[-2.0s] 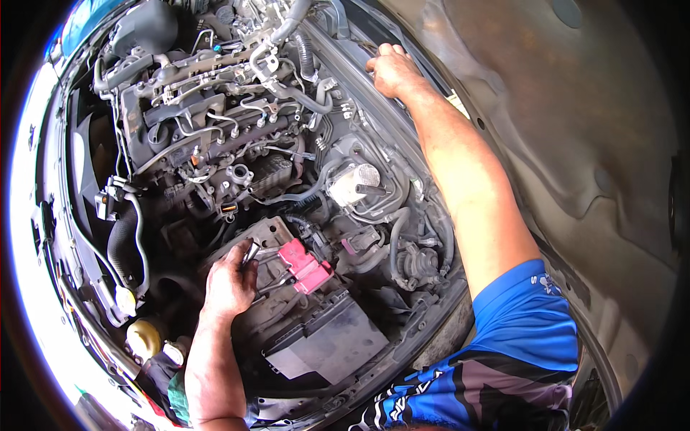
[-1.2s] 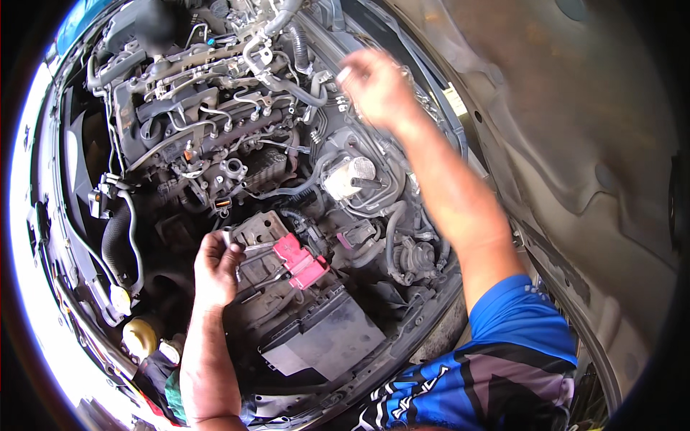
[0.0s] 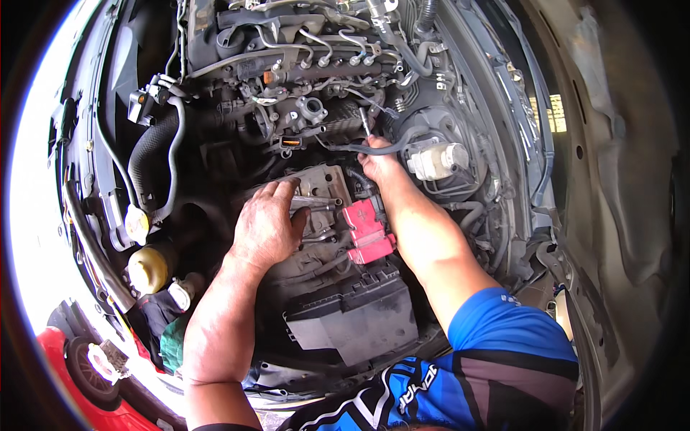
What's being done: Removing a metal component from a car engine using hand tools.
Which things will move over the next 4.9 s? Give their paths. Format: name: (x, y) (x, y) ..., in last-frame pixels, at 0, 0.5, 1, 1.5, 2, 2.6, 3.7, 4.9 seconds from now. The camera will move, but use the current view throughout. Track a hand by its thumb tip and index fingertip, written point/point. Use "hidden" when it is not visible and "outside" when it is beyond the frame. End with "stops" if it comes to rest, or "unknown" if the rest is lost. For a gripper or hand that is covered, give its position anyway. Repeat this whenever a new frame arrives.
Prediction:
silver socket wrench: (365, 123) (370, 106) hidden hidden hidden hidden hidden hidden
right hand: (366, 136)/(363, 139) (369, 101)/(367, 103) (363, 101)/(361, 104) (366, 107)/(372, 108) (377, 102)/(382, 107) (375, 105)/(371, 112) (372, 103)/(379, 107) (378, 96)/(383, 100)

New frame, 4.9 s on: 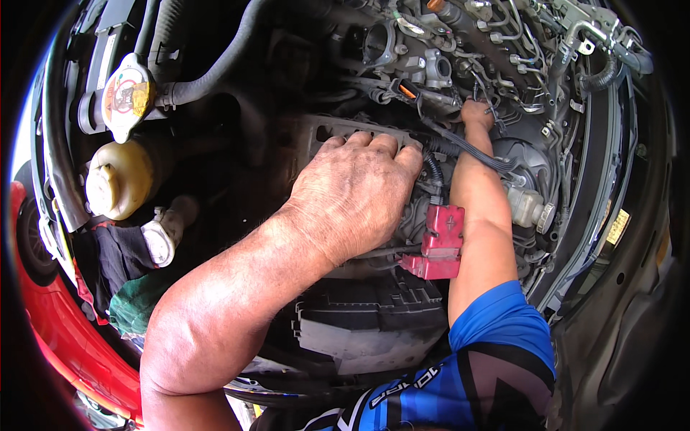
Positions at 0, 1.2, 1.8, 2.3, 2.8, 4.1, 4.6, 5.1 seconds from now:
right hand: (461, 93)/(464, 99) (463, 93)/(464, 100) (458, 90)/(450, 93) (453, 92)/(457, 101) (458, 88)/(451, 95) (456, 91)/(450, 98) (462, 96)/(467, 97) (458, 90)/(451, 94)

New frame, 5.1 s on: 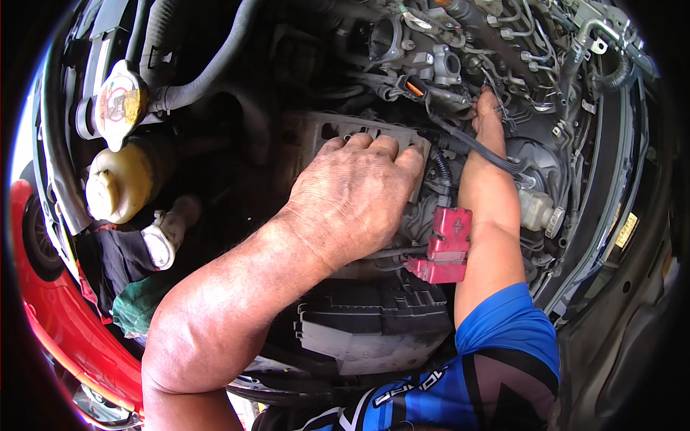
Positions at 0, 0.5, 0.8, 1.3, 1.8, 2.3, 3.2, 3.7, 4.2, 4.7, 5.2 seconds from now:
silver socket wrench: hidden hidden hidden hidden (488, 88) (470, 150) (444, 208) (441, 214) (634, 153) (614, 118) (469, 118)
left hand: (390, 188)/(404, 154) (390, 189)/(405, 154) (389, 192)/(403, 158) (387, 196)/(400, 164) (390, 193)/(404, 159) (391, 164)/(402, 126) (409, 144)/(402, 161) (436, 216)/(432, 213) (407, 193)/(413, 171) (410, 199)/(417, 172) (398, 197)/(405, 165)
right hand: (484, 89)/(477, 93) (480, 88)/(487, 94) (480, 84)/(487, 84) (474, 81)/(479, 79) (469, 96)/(478, 81) (461, 160)/(466, 144) (457, 235)/(465, 194) (446, 242)/(461, 229) (627, 162)/(631, 161) (612, 128)/(602, 114) (461, 97)/(456, 102)

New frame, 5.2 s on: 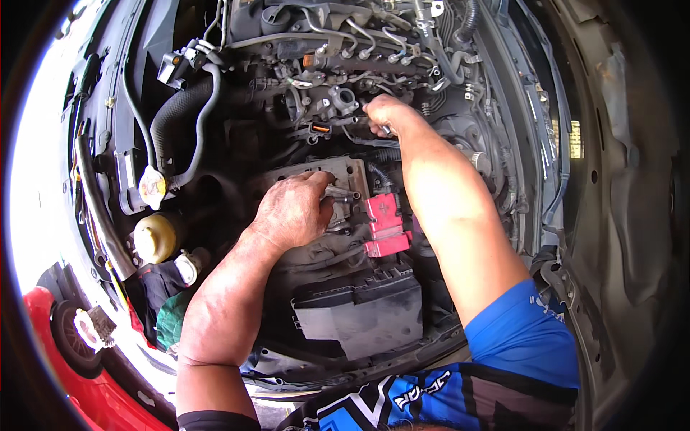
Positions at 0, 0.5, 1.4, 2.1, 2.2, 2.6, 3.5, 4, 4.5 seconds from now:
silver socket wrench: (385, 128) (356, 124) hidden hidden hidden hidden hidden hidden hidden
left hand: (327, 204)/(325, 182) (329, 196)/(326, 172) (348, 136)/(335, 128) (348, 128)/(337, 131) (347, 127)/(336, 130) (345, 127)/(333, 132) (347, 127)/(334, 128) stops
right hand: (371, 115)/(370, 122) (356, 104)/(352, 104) (366, 78)/(345, 80) (359, 77)/(335, 78) (359, 76)/(336, 77) (357, 77)/(337, 77) (360, 76)/(341, 75) (359, 76)/(343, 75) (354, 79)/(339, 82)

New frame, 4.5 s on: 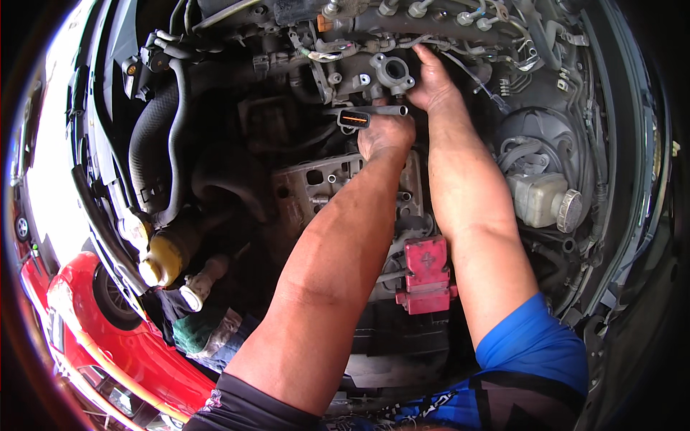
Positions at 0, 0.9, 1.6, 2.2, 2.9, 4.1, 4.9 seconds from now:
left hand: (405, 105)/(385, 100) (403, 94)/(370, 96) (405, 98)/(376, 101) stops
right hand: (417, 39)/(397, 41) (399, 94)/(413, 67) (393, 93)/(403, 75) (391, 93)/(404, 77) (397, 96)/(404, 79) (401, 92)/(401, 75) (398, 94)/(405, 72)

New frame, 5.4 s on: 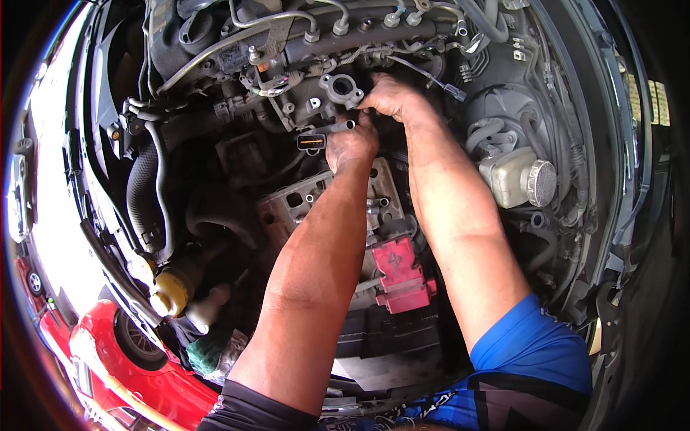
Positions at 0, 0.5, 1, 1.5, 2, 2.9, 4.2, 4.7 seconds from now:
right hand: (358, 105)/(364, 79) (357, 104)/(363, 82) (357, 106)/(357, 83) (354, 109)/(356, 85) (358, 111)/(358, 82) (357, 106)/(354, 84) (372, 47)/(350, 49) (360, 48)/(339, 54)

